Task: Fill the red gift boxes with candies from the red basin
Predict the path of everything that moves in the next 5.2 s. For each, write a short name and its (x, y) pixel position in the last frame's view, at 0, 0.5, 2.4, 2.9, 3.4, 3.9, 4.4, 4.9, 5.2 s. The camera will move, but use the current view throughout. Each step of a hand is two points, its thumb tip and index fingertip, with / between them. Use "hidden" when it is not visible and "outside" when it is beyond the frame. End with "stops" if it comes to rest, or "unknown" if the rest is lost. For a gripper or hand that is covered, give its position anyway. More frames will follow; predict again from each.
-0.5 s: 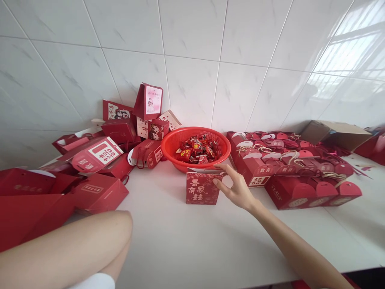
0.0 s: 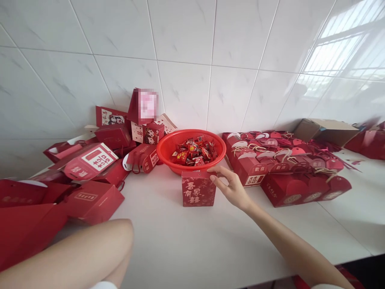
red gift box with pink wedding picture: (144, 107) (144, 107) (144, 107) (144, 107) (147, 103) (214, 138) (202, 184) (201, 179) (202, 185)

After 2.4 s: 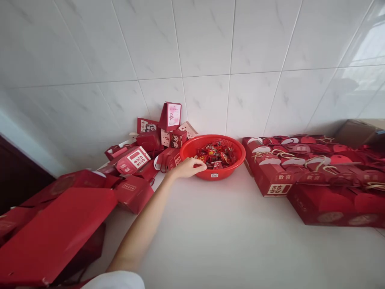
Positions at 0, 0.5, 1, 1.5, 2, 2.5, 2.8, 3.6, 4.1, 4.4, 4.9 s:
red gift box with pink wedding picture: (171, 116) (171, 116) (174, 113) (221, 138) (216, 181) (215, 178) (217, 183) (223, 173) stops
left hand: (207, 167)/(206, 170) (185, 124)/(187, 124) (172, 108)/(171, 104) (216, 126)/(217, 129) (235, 170)/(238, 152) (216, 167)/(208, 175) (218, 171)/(206, 176) unknown

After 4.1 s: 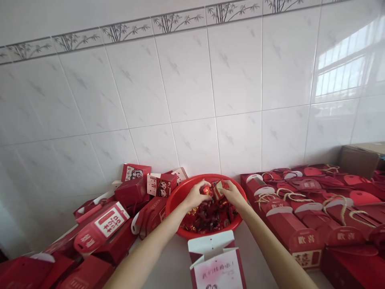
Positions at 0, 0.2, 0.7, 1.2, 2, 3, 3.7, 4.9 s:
left hand: (211, 200)/(212, 189) (211, 194)/(208, 179) (208, 187)/(207, 175) (205, 192)/(208, 175) (213, 193)/(208, 178) (201, 188)/(204, 180) (215, 192)/(213, 184) (203, 197)/(205, 190)
right hand: (220, 189)/(218, 183) (219, 189)/(217, 183) (216, 189)/(220, 193) (217, 186)/(219, 189) (215, 192)/(217, 190) (218, 190)/(222, 187) (213, 190)/(213, 188) (222, 181)/(226, 182)

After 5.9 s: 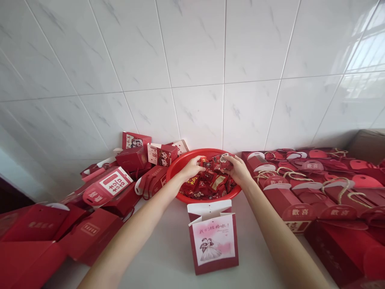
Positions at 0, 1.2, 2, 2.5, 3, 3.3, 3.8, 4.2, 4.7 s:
bunch of red wrapped candies: (224, 163) (218, 164) (222, 163) (220, 158) (219, 184) (211, 190) (211, 198) hidden hidden
small red and gold candy: (203, 161) (204, 158) (206, 159) (202, 161) (214, 202) (210, 211) hidden hidden hidden
left hand: (206, 170)/(208, 159) (210, 163)/(207, 160) (212, 161)/(209, 165) (210, 166)/(200, 165) (205, 212)/(203, 214) (206, 224)/(208, 208) (209, 228)/(209, 210) (208, 229)/(208, 205) (208, 220)/(209, 206)
right hand: (222, 155)/(226, 157) (215, 161)/(217, 159) (219, 157)/(222, 157) (217, 153)/(217, 151) (218, 185)/(214, 175) (205, 193)/(200, 188) (202, 202)/(212, 204) (203, 195)/(211, 198) (213, 193)/(207, 188)

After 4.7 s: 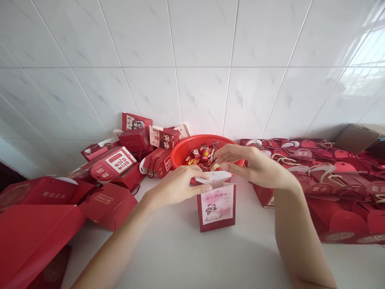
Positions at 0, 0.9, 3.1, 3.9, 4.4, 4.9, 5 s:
red gift box with rope handles: (134, 140) (134, 140) (134, 140) (153, 109) (221, 175) (223, 197) (221, 204)
left hand: (212, 190)/(212, 181) (210, 190)/(207, 190) (196, 154)/(199, 152) (139, 96)/(138, 104) (217, 150)/(217, 163) (214, 168)/(218, 190) (213, 172)/(212, 187)
right hand: (221, 165)/(215, 162) (225, 184)/(222, 187) (278, 192)/(273, 188) (245, 210)/(240, 209) (251, 197)/(273, 154) (223, 208)/(225, 172) (227, 214)/(218, 185)

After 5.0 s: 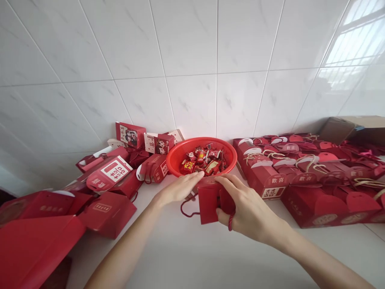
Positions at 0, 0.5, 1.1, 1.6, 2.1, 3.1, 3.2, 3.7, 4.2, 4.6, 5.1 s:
red gift box with rope handles: (215, 201) (205, 223) (204, 220) (208, 218) (209, 218) (207, 223) (207, 223) (208, 212) stops
left hand: (206, 172)/(207, 187) (205, 206)/(204, 197) (180, 219)/(188, 207) (183, 216)/(201, 223) (186, 222)/(202, 204) (191, 234)/(199, 208) (191, 235)/(200, 208) (194, 221)/(183, 210) (196, 219)/(180, 211) (200, 208)/(201, 189) (209, 167)/(209, 160)
right hand: (221, 209)/(211, 183) (227, 200)/(218, 200) (236, 223)/(226, 218) (220, 208)/(237, 204) (222, 205)/(231, 194) (227, 238)/(228, 234) (226, 243)/(222, 232) (212, 221)/(220, 223) (221, 231)/(210, 200) (219, 228)/(212, 195) (221, 137)/(219, 145)

